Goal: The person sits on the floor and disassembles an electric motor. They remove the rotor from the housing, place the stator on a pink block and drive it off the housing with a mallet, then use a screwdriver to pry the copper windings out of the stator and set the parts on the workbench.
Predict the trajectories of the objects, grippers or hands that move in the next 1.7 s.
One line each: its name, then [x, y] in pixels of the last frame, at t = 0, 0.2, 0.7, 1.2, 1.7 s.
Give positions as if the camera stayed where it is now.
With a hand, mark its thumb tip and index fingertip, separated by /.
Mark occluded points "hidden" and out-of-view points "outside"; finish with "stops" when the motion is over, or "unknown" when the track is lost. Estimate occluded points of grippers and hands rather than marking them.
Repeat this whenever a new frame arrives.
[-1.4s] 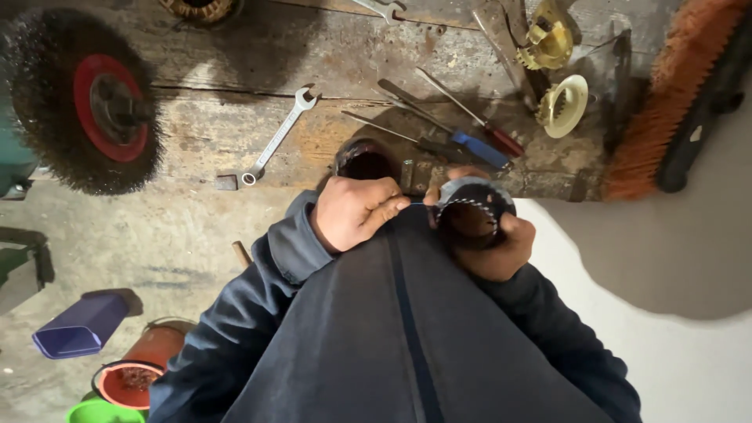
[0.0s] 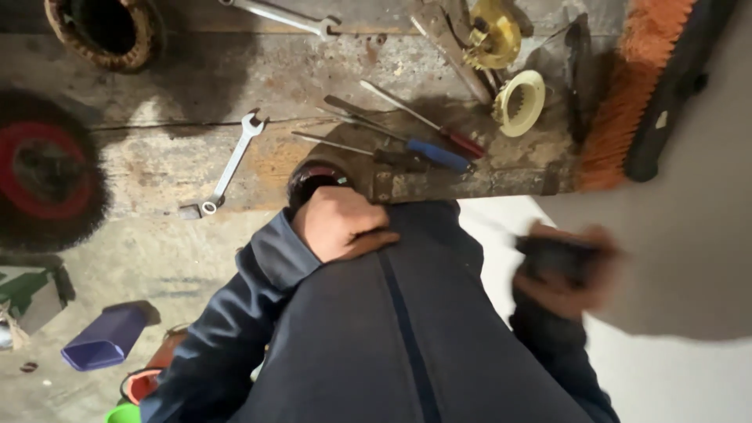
black ring-shaped motor stator: [557, 258] [588, 222] [444, 108] [417, 69] [408, 61]
cream toothed plastic ring: [519, 102] [519, 102] [519, 102] [517, 112] [519, 118]
left hand: [396, 242]/[383, 231] [396, 233]/[381, 228] [349, 226]/[350, 200] [347, 219]/[339, 201] [398, 105]/[406, 16]
right hand: [535, 244]/[571, 240] [568, 223]/[606, 210] [455, 137]/[460, 122] [510, 109]/[503, 88] [539, 103]/[551, 75]

